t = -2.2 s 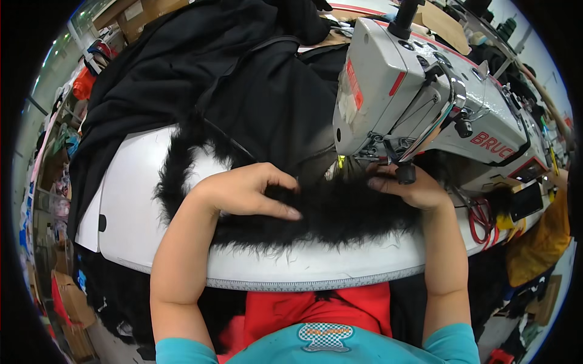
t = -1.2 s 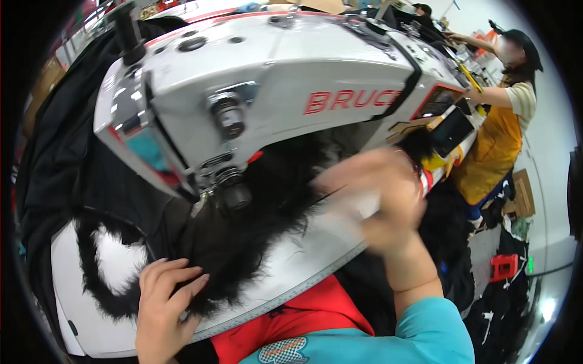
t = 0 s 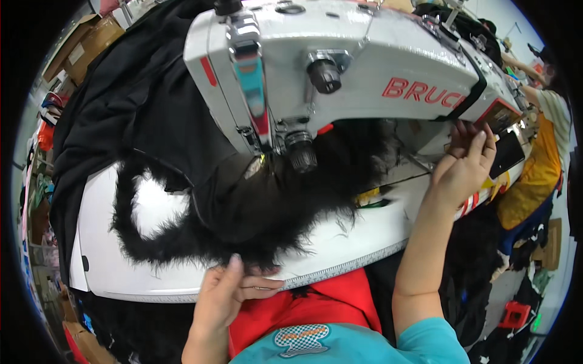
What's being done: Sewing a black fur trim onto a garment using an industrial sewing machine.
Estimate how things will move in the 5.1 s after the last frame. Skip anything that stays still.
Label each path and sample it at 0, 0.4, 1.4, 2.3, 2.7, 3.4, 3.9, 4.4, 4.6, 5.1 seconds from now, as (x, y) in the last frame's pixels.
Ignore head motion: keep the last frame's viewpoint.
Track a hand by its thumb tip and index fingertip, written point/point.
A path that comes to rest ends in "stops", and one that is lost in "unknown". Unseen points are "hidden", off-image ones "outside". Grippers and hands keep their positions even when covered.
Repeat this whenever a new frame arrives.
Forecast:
green and yellow thread snips: (373, 198) (310, 260) (290, 257) (275, 272) (278, 270) (277, 271) (282, 278) (283, 216) (278, 219) (277, 220)
left hand: (230, 253)/(264, 264) (257, 260)/(280, 260) (233, 210)/(244, 201) (230, 232)/(212, 206) (188, 228)/(199, 210) (218, 208)/(215, 195) (227, 209)/(227, 192) (240, 221)/(229, 198) (241, 222)/(231, 198) (243, 225)/(232, 203)
right hand: (482, 133)/(480, 123) (310, 284)/(324, 250) (295, 228)/(282, 225) (264, 240)/(273, 240) (274, 242)/(270, 239) (278, 247)/(242, 243) (278, 253)/(250, 245) (281, 224)/(269, 189) (285, 223)/(269, 192) (282, 220)/(268, 195)

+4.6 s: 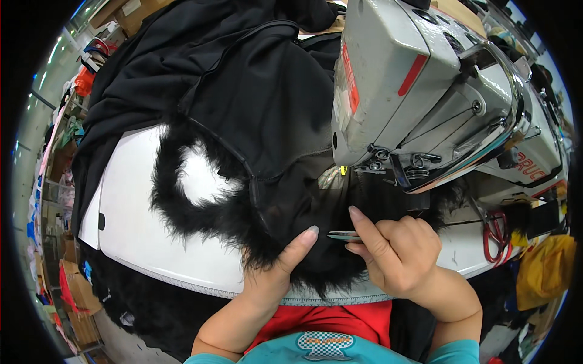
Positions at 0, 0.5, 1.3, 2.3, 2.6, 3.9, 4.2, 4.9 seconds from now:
left hand: (314, 233)/(302, 200) (315, 236)/(302, 206) (313, 234)/(302, 206) (315, 236)/(306, 207) (314, 234)/(305, 209) (312, 234)/(295, 212) stops

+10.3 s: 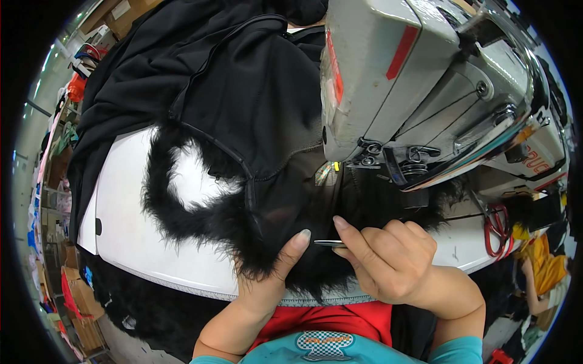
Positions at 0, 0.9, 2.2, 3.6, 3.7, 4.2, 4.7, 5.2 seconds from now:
green and yellow thread snips: (338, 244) (335, 242) (371, 228) (337, 290) (336, 292) (328, 256) (325, 247) (329, 249)
left hand: (304, 236)/(289, 209) (305, 234)/(290, 204) (287, 253)/(288, 243) (261, 223)/(266, 210) (274, 228)/(262, 211) (272, 234)/(233, 209) (296, 220)/(287, 206) (285, 226)/(293, 213)
right hand: (350, 248)/(346, 221) (357, 239)/(347, 225) (348, 230)/(349, 214) (343, 269)/(328, 253) (346, 271)/(320, 246) (325, 251)/(311, 212) (321, 245)/(322, 217) (325, 245)/(324, 224)

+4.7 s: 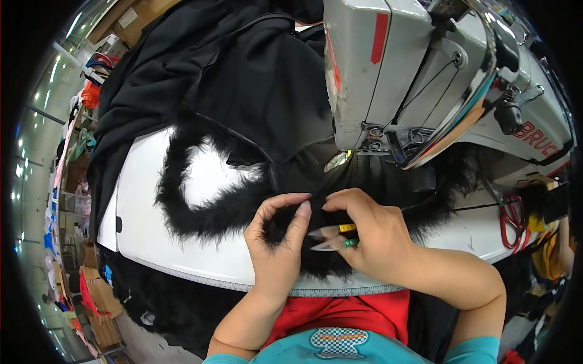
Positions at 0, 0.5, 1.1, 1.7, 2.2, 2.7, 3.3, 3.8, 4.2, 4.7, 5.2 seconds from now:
black garment with fur trim: (271, 115) (271, 113) (268, 116) (262, 117) (261, 121) stops
green and yellow thread snips: (339, 237) (343, 238) (346, 232) (350, 238) (353, 237) (352, 238) (353, 238) (353, 239) (346, 236) stops
left hand: (310, 210)/(301, 196) (299, 215)/(306, 202) (312, 217)/(315, 201) (316, 223)/(318, 202) stops
right hand: (336, 235)/(335, 206) (339, 235)/(337, 213) (343, 239)/(333, 248) (343, 248)/(328, 245) (345, 245)/(334, 245) (345, 247)/(336, 247) (343, 249)/(338, 243) (342, 249)/(337, 243) (346, 242)/(339, 245) unknown

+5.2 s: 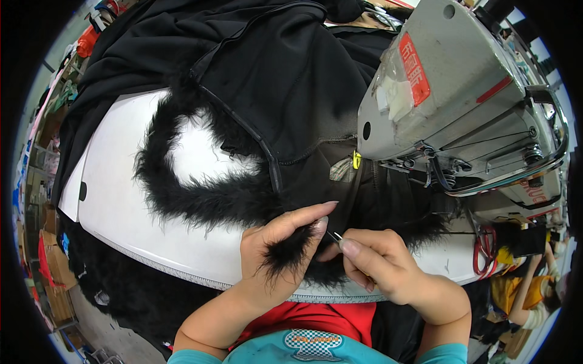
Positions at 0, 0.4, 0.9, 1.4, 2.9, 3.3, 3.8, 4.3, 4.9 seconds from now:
black garment with fur trim: (278, 107) (278, 107) (277, 104) (281, 109) (314, 104) (290, 102) (295, 99) (286, 89) (288, 76)
green and yellow thread snips: (344, 243) (353, 259) (338, 278) (376, 228) hidden hidden hidden hidden hidden
left hand: (322, 227)/(329, 204) (323, 227)/(329, 206) (304, 235)/(320, 190) (324, 231)/(303, 185) (282, 290)/(301, 262) (291, 260)/(317, 240) (303, 249)/(331, 223) (304, 194)/(331, 164) (295, 172)/(323, 158)
right hand: (343, 246)/(336, 262) (339, 247)/(344, 275) (347, 249)/(338, 226) (344, 237)/(347, 214) (568, 185)/(569, 184) unknown

